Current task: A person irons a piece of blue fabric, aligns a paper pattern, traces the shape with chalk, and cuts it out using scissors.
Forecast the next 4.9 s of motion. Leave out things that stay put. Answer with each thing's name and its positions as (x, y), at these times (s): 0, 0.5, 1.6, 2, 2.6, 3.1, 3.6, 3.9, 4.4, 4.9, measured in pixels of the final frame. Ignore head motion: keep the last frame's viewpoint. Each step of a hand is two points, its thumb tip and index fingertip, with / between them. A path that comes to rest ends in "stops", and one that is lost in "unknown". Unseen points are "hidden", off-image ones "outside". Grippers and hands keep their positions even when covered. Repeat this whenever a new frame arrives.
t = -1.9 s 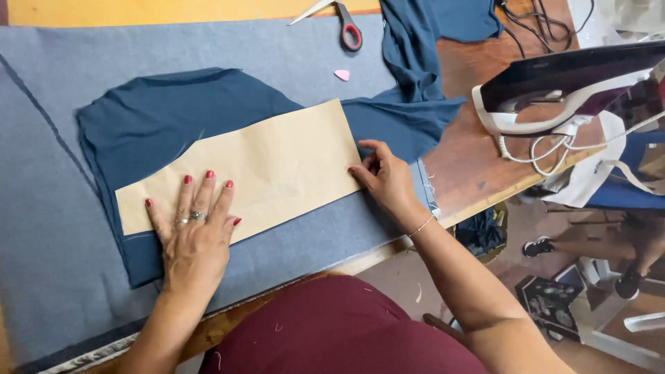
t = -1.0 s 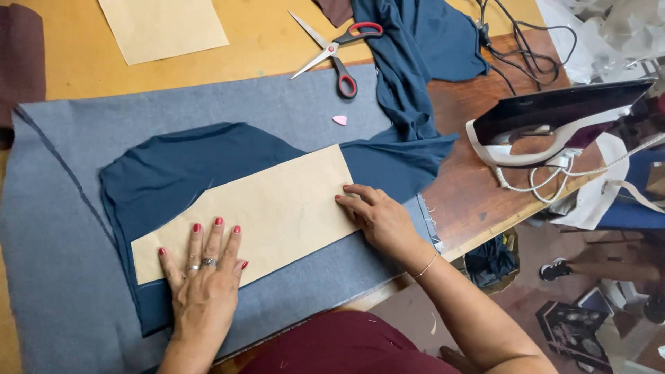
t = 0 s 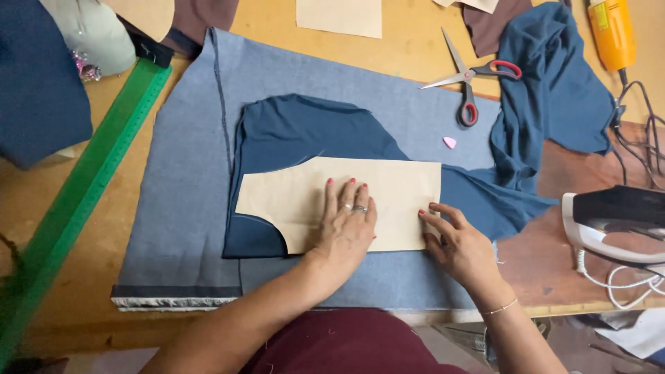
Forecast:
pink tailor's chalk: (450, 142) (450, 142) (447, 140) (449, 230) (442, 214) (444, 139) (407, 159) (405, 157) (371, 157) (385, 162)
left hand: (369, 232)/(367, 198) (390, 229)/(386, 189) (385, 215)/(415, 203) (401, 221)/(427, 228) (413, 227)/(435, 235) (410, 227)/(429, 235) (393, 229)/(408, 195) (395, 232)/(411, 194) (397, 233)/(406, 198) (404, 224)/(392, 207)
right hand: (429, 240)/(423, 217) (456, 180)/(453, 163) (446, 144)/(454, 140) (450, 229)/(450, 225) (445, 218)/(444, 213) (445, 149)/(445, 142) (412, 158)/(412, 157) (413, 159)/(410, 156) (376, 155)/(373, 155) (316, 152)/(313, 152)

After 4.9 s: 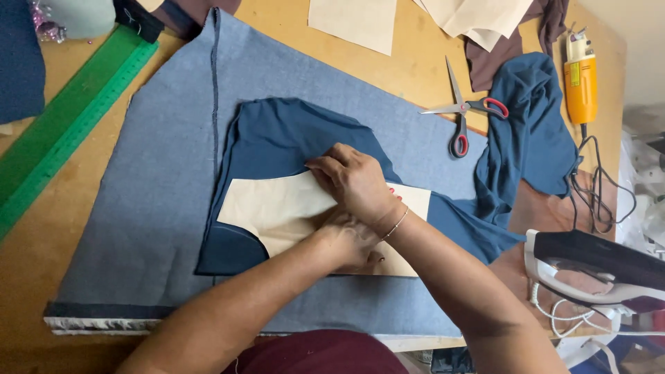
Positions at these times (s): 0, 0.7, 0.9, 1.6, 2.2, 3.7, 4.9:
pink tailor's chalk: (380, 184) (397, 194) (388, 193) (344, 187) (295, 182) hidden (347, 224)
left hand: (392, 250)/(382, 231) (356, 236)/(357, 211) (350, 245)/(348, 202) (349, 244)/(348, 200) (351, 244)/(349, 200) (350, 242)/(333, 222) (315, 217)/(329, 197)
right hand: (315, 167)/(312, 166) (402, 194)/(402, 189) (388, 186)/(383, 176) (326, 162)/(312, 164) (300, 173)/(295, 176) (213, 210)/(208, 205) (351, 229)/(353, 226)

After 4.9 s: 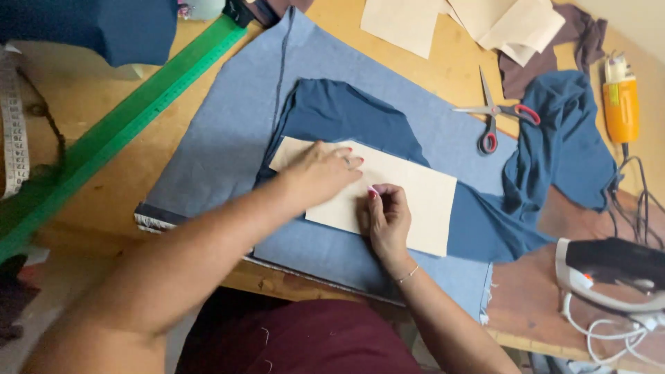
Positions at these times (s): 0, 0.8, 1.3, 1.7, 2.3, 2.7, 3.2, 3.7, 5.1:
pink tailor's chalk: (372, 190) hidden hidden hidden (286, 185) (265, 152) hidden hidden (451, 149)
left hand: (344, 188)/(358, 172) (294, 160)/(331, 179) (286, 166)/(330, 176) (277, 171)/(328, 177) (275, 169)/(326, 176) (276, 168)/(325, 176) (302, 147)/(325, 175) (297, 149)/(323, 174) (317, 172)/(317, 150)
right hand: (375, 194)/(377, 193) (277, 177)/(280, 170) (280, 176)/(279, 172) (300, 196)/(299, 188) (303, 222)/(305, 216) (293, 202)/(296, 197) (266, 162)/(274, 163) (268, 168)/(274, 172) (436, 159)/(432, 164)

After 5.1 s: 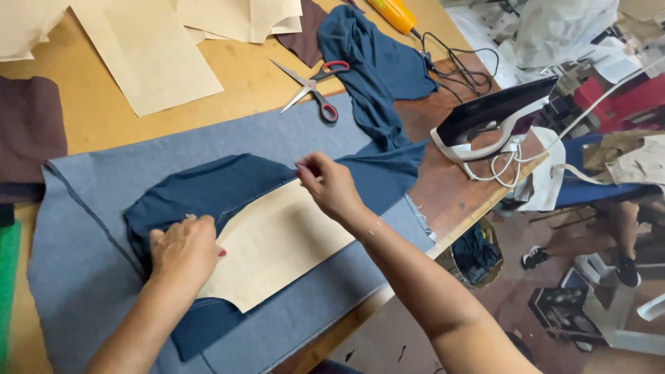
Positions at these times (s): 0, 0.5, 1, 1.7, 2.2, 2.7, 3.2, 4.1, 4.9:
beige paper bodice pattern: (272, 241) (143, 281) outside hidden hidden hidden hidden hidden hidden
pink tailor's chalk: (299, 166) (140, 81) (140, 81) hidden hidden hidden hidden hidden hidden
scissors with red and black handles: (311, 85) (311, 85) (310, 88) (404, 167) (415, 227) (416, 256) (402, 243) (393, 233) (394, 236)
dark blue fabric: (229, 192) (229, 192) (229, 192) (229, 192) (229, 192) (229, 192) (257, 232) stops
right hand: (299, 173)/(301, 178) (328, 93)/(326, 66) (337, 86)/(325, 70) (395, 186)/(394, 160) (455, 259)/(416, 245) (441, 283)/(418, 267) (416, 263)/(420, 275) (397, 255)/(398, 261) (397, 261)/(408, 263)

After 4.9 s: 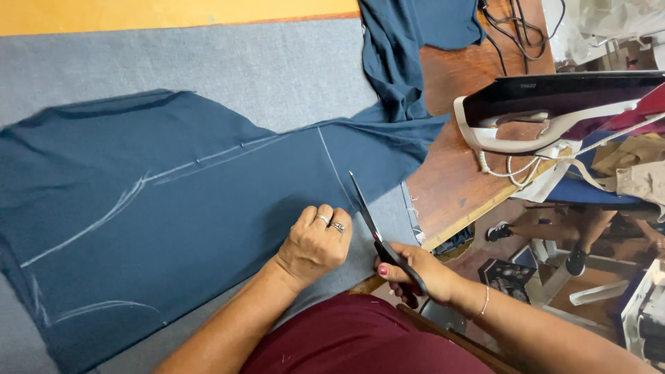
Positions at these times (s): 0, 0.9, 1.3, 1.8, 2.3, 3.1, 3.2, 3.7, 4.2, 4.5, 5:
scissors with red and black handles: (376, 237) (366, 217) (361, 203) (354, 185) (346, 167) (365, 110) (360, 111) (342, 108) (341, 112) (330, 115) (326, 120)
dark blue fabric: (192, 213) (191, 212) (191, 211) (193, 212) (192, 211) (170, 217) stops
left hand: (322, 216)/(333, 223) (332, 218)/(337, 223) (333, 221)/(337, 223) (335, 221)/(338, 223) (333, 222)/(337, 221) (316, 219)/(285, 168) stops
right hand: (373, 268)/(384, 270) (362, 244)/(370, 252) (357, 232)/(366, 239) (349, 212)/(359, 222) (343, 193)/(357, 208) (395, 131)/(375, 90) (389, 131)/(373, 97) (371, 132)/(355, 98) (370, 135)/(349, 99) (359, 138)/(341, 99) (354, 143)/(340, 106)

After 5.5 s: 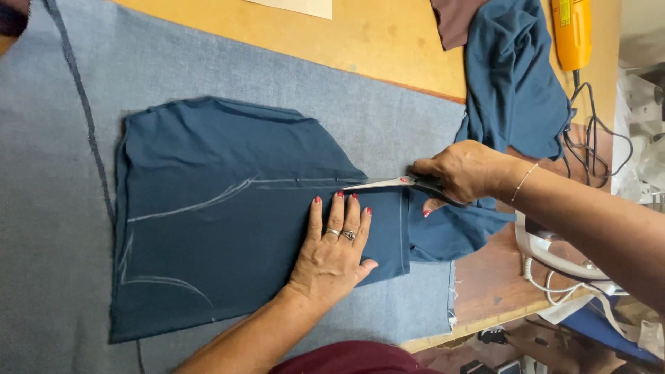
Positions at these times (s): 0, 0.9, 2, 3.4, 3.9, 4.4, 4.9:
scissors with red and black handles: (405, 181) (374, 180) (328, 177) (299, 166) (286, 184) (267, 198) (234, 203)
left hand: (372, 265)/(367, 211) (306, 267)/(279, 214) (310, 267)/(279, 214) (245, 290)/(177, 242) stops
right hand: (424, 213)/(426, 180) (393, 217)/(388, 173) (348, 215)/(356, 172) (327, 198)/(325, 153) (313, 224)/(317, 173) (289, 243)/(299, 195) (264, 252)/(275, 198)

